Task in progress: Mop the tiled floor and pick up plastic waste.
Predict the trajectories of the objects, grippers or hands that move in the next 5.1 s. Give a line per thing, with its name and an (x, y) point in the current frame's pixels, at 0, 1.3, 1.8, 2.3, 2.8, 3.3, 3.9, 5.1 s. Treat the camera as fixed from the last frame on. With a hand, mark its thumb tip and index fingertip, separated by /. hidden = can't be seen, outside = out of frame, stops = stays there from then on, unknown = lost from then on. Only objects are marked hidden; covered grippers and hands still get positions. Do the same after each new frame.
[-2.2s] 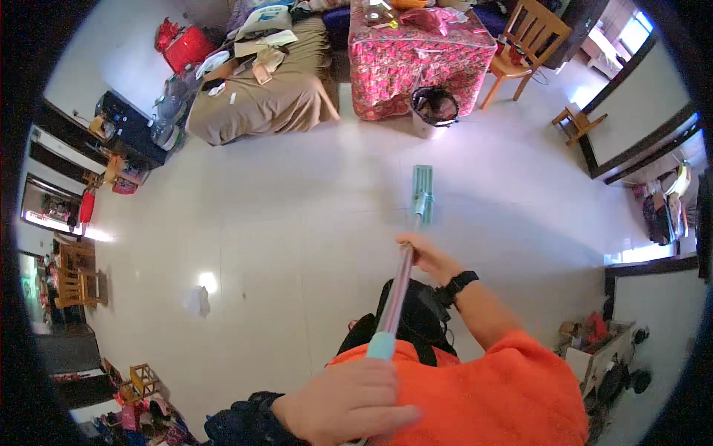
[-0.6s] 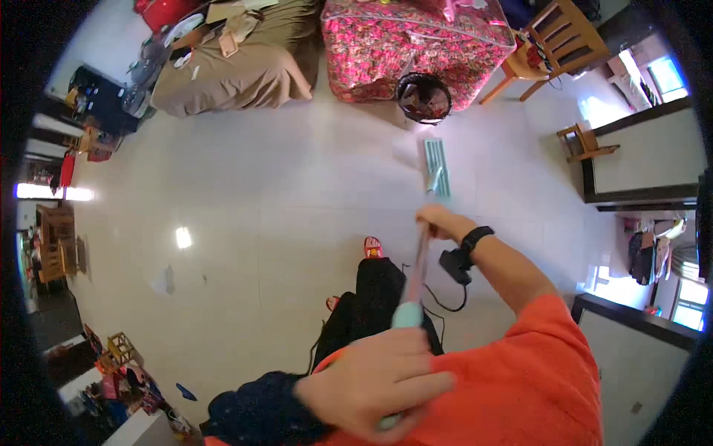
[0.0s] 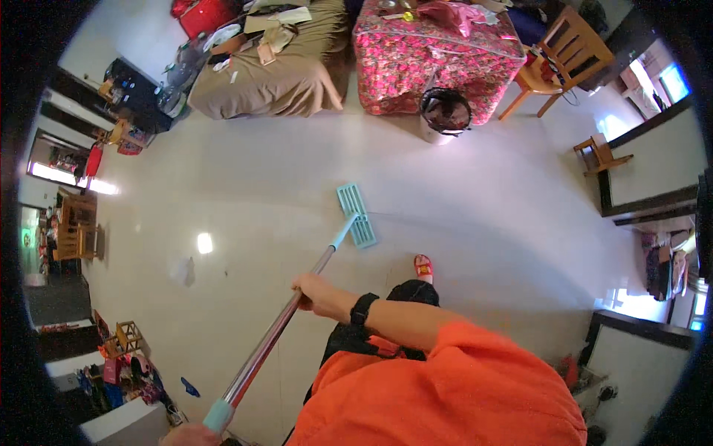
mint-green flat mop with metal handle: (290, 310) (591, 290) (617, 258) (613, 250) (575, 293) (595, 254) (622, 198) (617, 173)
left hand: outside (616, 378)/(630, 362) (659, 317)/(663, 307) (669, 308)/(675, 294) (660, 354)/(663, 340) (672, 325)/(671, 316) (699, 249)/(695, 246) (655, 244)/(644, 240)
right hand: (294, 281)/(298, 287) (567, 259)/(566, 263) (586, 241)/(586, 244) (571, 244)/(572, 246) (506, 284)/(508, 288) (532, 240)/(534, 245) (567, 197)/(567, 201) (539, 188)/(537, 195)

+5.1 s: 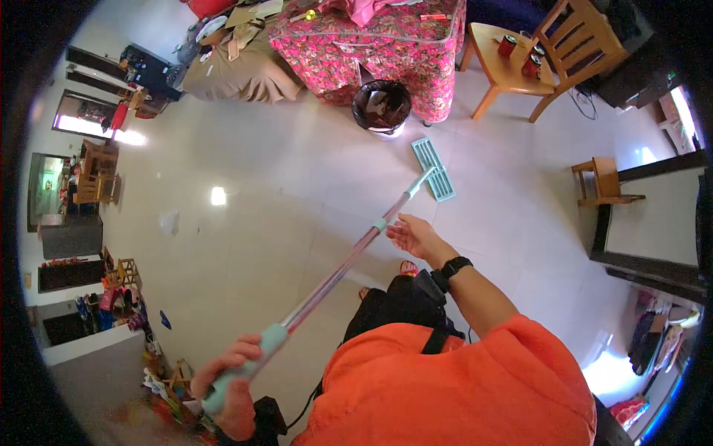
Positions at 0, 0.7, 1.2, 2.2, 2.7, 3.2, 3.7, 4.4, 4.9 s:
mint-green flat mop with metal handle: (362, 243) (330, 217) (341, 210) (330, 274) (277, 334) (256, 346) (245, 350) (241, 360) (245, 352)
left hand: (250, 390)/(245, 364) (118, 278)/(120, 274) (152, 277)/(160, 282) (148, 415)/(155, 417) (147, 435)/(149, 427) (156, 443)/(150, 434) (141, 444)/(132, 431) outside/(111, 436) (121, 437)/(116, 430)
right hand: (400, 215)/(397, 223) (419, 183)/(417, 192) (412, 179)/(407, 182) (410, 180)/(406, 188) (401, 195)/(400, 208) (401, 192)/(391, 208) (401, 200)/(392, 217) (397, 203)/(389, 219) (405, 202)/(397, 218)

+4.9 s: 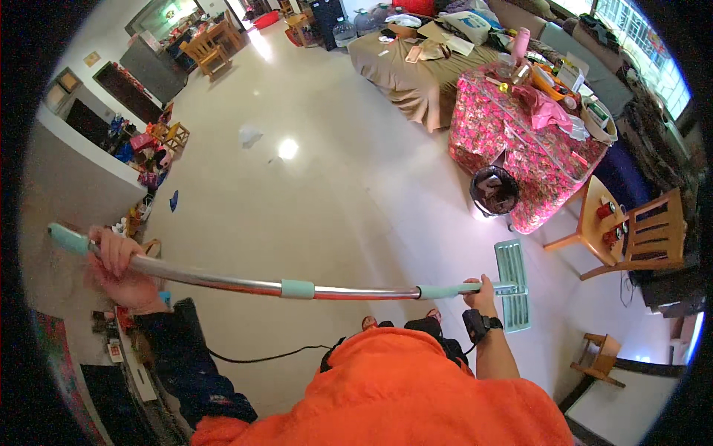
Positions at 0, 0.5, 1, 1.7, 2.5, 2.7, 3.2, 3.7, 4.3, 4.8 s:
mint-green flat mop with metal handle: (323, 292) (328, 292) (336, 292) (322, 301) (339, 289) (336, 302) (340, 298) (337, 291) (342, 297) (417, 304)
left hand: (97, 252)/(100, 240) (97, 227)/(108, 209) (91, 239)/(107, 217) (115, 242)/(126, 240) (114, 233)/(126, 213) (104, 252)/(114, 235) (119, 241)/(130, 242) (140, 226)/(156, 232) (120, 237)/(140, 267) (366, 300)/(359, 302)
right hand: (483, 276)/(471, 283) (489, 278)/(478, 283) (493, 279)/(482, 285) (491, 279)/(481, 285) (493, 283)/(485, 292) (494, 282)/(486, 288) (497, 281)/(487, 288) (488, 282)/(479, 288) (480, 285)/(468, 291) (445, 302)/(445, 301)

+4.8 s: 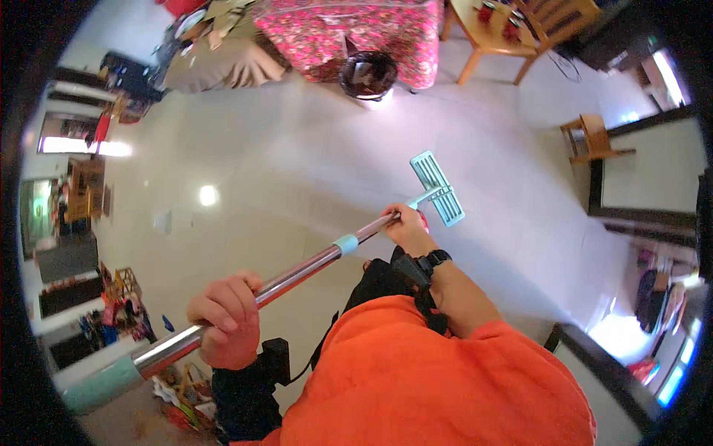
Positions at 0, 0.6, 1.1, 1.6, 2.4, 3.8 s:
mint-green flat mop with metal handle: (343, 246) (477, 267) (493, 245) (301, 252) (425, 110) (341, 154)
left hand: (205, 339)/(224, 332) outside (478, 351)/(494, 348) outside (347, 192)/(359, 183) (161, 220)/(187, 277)
right hand: (394, 207)/(393, 206) (486, 230)/(484, 231) (488, 220)/(490, 220) (305, 242)/(307, 243) (424, 127)/(426, 130) (357, 164)/(357, 166)

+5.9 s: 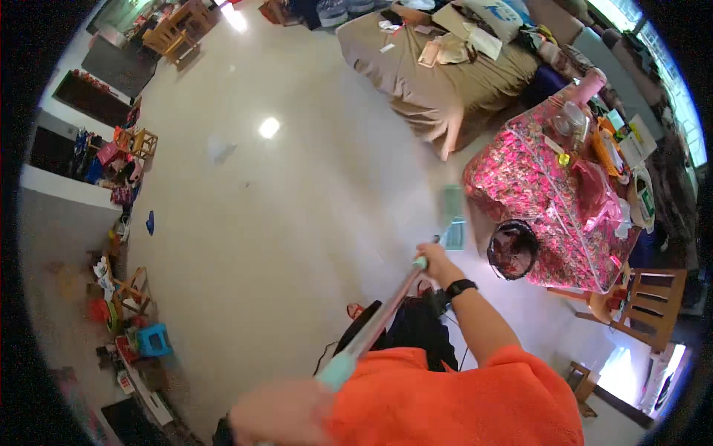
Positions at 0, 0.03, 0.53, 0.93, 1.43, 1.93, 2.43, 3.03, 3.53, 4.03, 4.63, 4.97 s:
mint-green flat mop with metal handle: (414, 272) (407, 271) (295, 267) (235, 219) (220, 150) (227, 132) (304, 111) (246, 127) (252, 107) (301, 112) (335, 107) (332, 67)
left hand: (305, 439)/(317, 436) (312, 430)/(324, 427) (147, 374)/(163, 374) (126, 285)/(138, 293) (148, 123)/(149, 137) (103, 129)/(109, 140) (185, 98)/(199, 94) (149, 80)/(153, 85) (141, 64)/(143, 75) (184, 82)/(194, 95) (285, 81)/(291, 78) (314, 38)/(319, 34)
right hand: (410, 262)/(411, 261) (418, 259)/(420, 259) (325, 259)/(328, 259) (262, 227)/(261, 229) (240, 184)/(241, 185) (263, 164)/(264, 165) (345, 140)/(345, 141) (272, 178)/(271, 175) (280, 150)/(282, 153) (334, 145)/(335, 149) (350, 142)/(351, 143) (339, 101)/(342, 102)

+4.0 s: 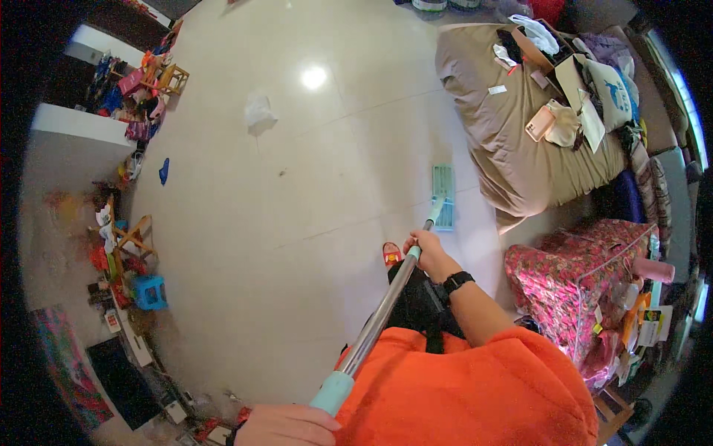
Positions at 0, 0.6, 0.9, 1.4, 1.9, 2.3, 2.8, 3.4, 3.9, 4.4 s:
mint-green flat mop with metal handle: (410, 262) (444, 227) (459, 151) (469, 270) (455, 206) (434, 129) (407, 229) (386, 227) (454, 141) (470, 229)
left hand: outside (450, 427)/(458, 422) (517, 275)/(527, 270) outside (527, 405)/(504, 412) (511, 202)/(511, 211) (391, 434)/(398, 437) outside (498, 267)/(500, 268) (440, 410)/(450, 405)
right hand: (412, 231)/(412, 236) (425, 211)/(426, 213) (432, 154)/(434, 156) (434, 251)/(433, 254) (424, 215)/(424, 212) (418, 142)/(420, 143) (403, 230)/(399, 227) (362, 226)/(362, 231) (436, 142)/(435, 142) (457, 215)/(458, 216)

